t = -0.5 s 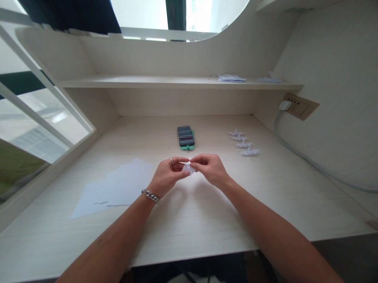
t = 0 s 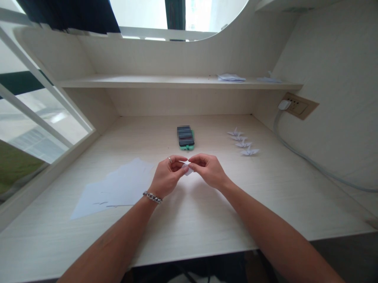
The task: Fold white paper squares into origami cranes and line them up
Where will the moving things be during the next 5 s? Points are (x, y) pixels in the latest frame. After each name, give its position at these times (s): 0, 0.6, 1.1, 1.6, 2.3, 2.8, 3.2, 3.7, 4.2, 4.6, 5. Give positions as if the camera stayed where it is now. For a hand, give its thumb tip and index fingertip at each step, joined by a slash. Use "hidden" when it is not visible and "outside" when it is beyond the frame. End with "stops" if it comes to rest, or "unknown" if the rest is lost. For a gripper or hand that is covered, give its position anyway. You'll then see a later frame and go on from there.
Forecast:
partly folded white origami paper: (188, 167) (186, 171) (187, 166) (188, 166) (183, 166) (182, 167) (183, 167) (182, 168) (176, 163) (186, 168) (188, 175)
left hand: (192, 168)/(188, 161) (187, 164)/(185, 168) (188, 163)/(186, 167) (187, 163)/(185, 168) (188, 164)/(186, 167) (187, 165)/(186, 167) (188, 165)/(187, 168) (188, 167)/(187, 170) (181, 160)/(179, 163) (190, 164)/(189, 167) (188, 169)/(190, 174)
right hand: (189, 165)/(188, 163) (188, 166)/(187, 170) (191, 162)/(191, 168) (192, 158)/(191, 168) (188, 165)/(187, 170) (190, 166)/(189, 170) (190, 166)/(189, 170) (191, 168)/(190, 173) (198, 165)/(196, 168) (191, 162)/(190, 166) (192, 165)/(192, 169)

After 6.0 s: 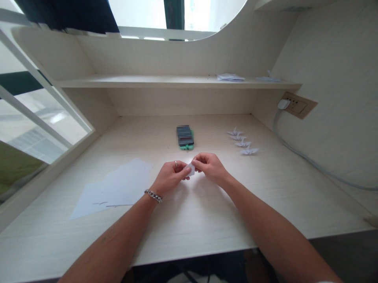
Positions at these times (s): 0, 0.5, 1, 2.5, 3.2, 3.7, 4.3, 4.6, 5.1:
partly folded white origami paper: (191, 169) (193, 170) (193, 166) (189, 160) (191, 163) (191, 164) (189, 168) (187, 167) (184, 168)
left hand: (194, 169)/(191, 173) (194, 170)/(192, 174) (192, 171)/(191, 165) (188, 162)/(188, 168) (190, 164)/(190, 163) (188, 163)/(187, 155) (189, 166)/(183, 163) (191, 169)/(189, 156) (186, 165)/(183, 164)
right hand: (192, 161)/(193, 165) (192, 160)/(192, 166) (193, 158)/(192, 160) (193, 158)/(190, 156) (195, 157)/(195, 161) (194, 159)/(191, 162) (190, 161)/(189, 156) (191, 160)/(191, 160) (189, 162)/(187, 162)

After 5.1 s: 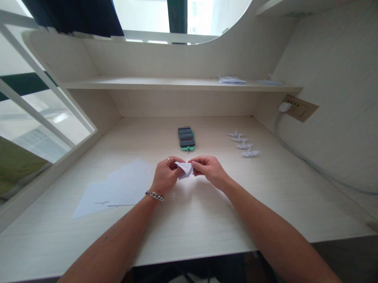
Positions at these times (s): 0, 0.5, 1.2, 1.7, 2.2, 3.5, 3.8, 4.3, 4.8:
left hand: (188, 166)/(185, 165) (184, 159)/(184, 166) (187, 169)/(190, 167) (185, 164)/(185, 163) (188, 164)/(185, 161) (189, 164)/(189, 160) (187, 165)/(190, 160) (186, 168)/(191, 160) (192, 167)/(191, 162)
right hand: (190, 163)/(188, 163) (190, 162)/(189, 165) (194, 165)/(190, 163) (197, 157)/(192, 156) (192, 165)/(188, 161) stops

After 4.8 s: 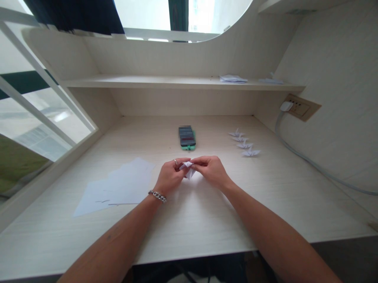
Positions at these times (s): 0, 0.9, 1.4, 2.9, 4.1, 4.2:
partly folded white origami paper: (188, 169) (191, 174) (187, 169) (187, 166) (193, 161) (194, 161)
left hand: (192, 166)/(191, 161) (193, 171)/(191, 178) (189, 166)/(191, 165) (190, 167)/(190, 160) (191, 164)/(192, 158) (191, 165)/(193, 157)
right hand: (191, 166)/(188, 163) (191, 165)/(187, 165) (193, 160)/(192, 160) (193, 165)/(191, 160) (193, 157)/(193, 159) (194, 156)/(193, 158)

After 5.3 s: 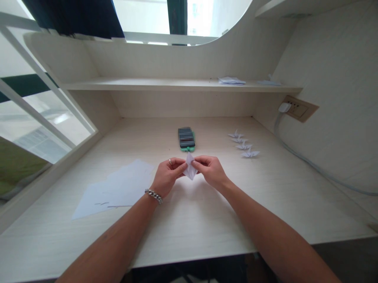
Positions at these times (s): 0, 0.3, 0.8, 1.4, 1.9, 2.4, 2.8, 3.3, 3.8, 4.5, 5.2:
partly folded white origami paper: (190, 167) (189, 168) (188, 170) (190, 171) (191, 175) (190, 178) (191, 179) (188, 169) (188, 168) (191, 167) (188, 169)
left hand: (189, 165)/(187, 164) (190, 166)/(186, 165) (191, 166)/(189, 165) (192, 170)/(190, 170) (191, 175)/(190, 175) (192, 176)/(190, 178) (191, 176)/(191, 176) (190, 167)/(189, 167) (192, 170)/(189, 161) (190, 165)/(189, 163) (189, 166)/(187, 161)

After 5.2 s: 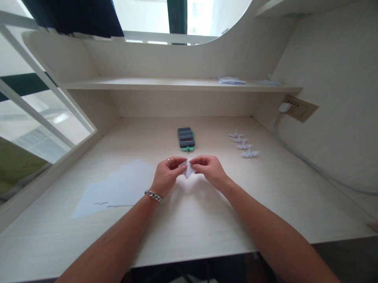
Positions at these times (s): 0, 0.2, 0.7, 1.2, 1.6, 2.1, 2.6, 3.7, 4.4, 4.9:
partly folded white origami paper: (188, 169) (188, 163) (191, 168) (190, 167) (187, 163) (188, 160) (188, 161) (189, 160) (186, 169) (184, 167)
left hand: (189, 166)/(187, 160) (192, 169)/(188, 163) (191, 166)/(188, 168) (187, 166)/(186, 160) (180, 158)/(179, 153) (187, 161)/(185, 157) (187, 161)/(185, 158) (185, 161)/(184, 154) (192, 170)/(191, 158) (190, 165)/(190, 166)
right hand: (191, 166)/(190, 163) (192, 163)/(196, 162) (189, 165)/(189, 166) (191, 164)/(190, 166) (192, 162)/(190, 162) (192, 163)/(188, 160) (191, 164)/(187, 160) (195, 157)/(193, 155) (191, 163)/(191, 162) (190, 164)/(190, 164)

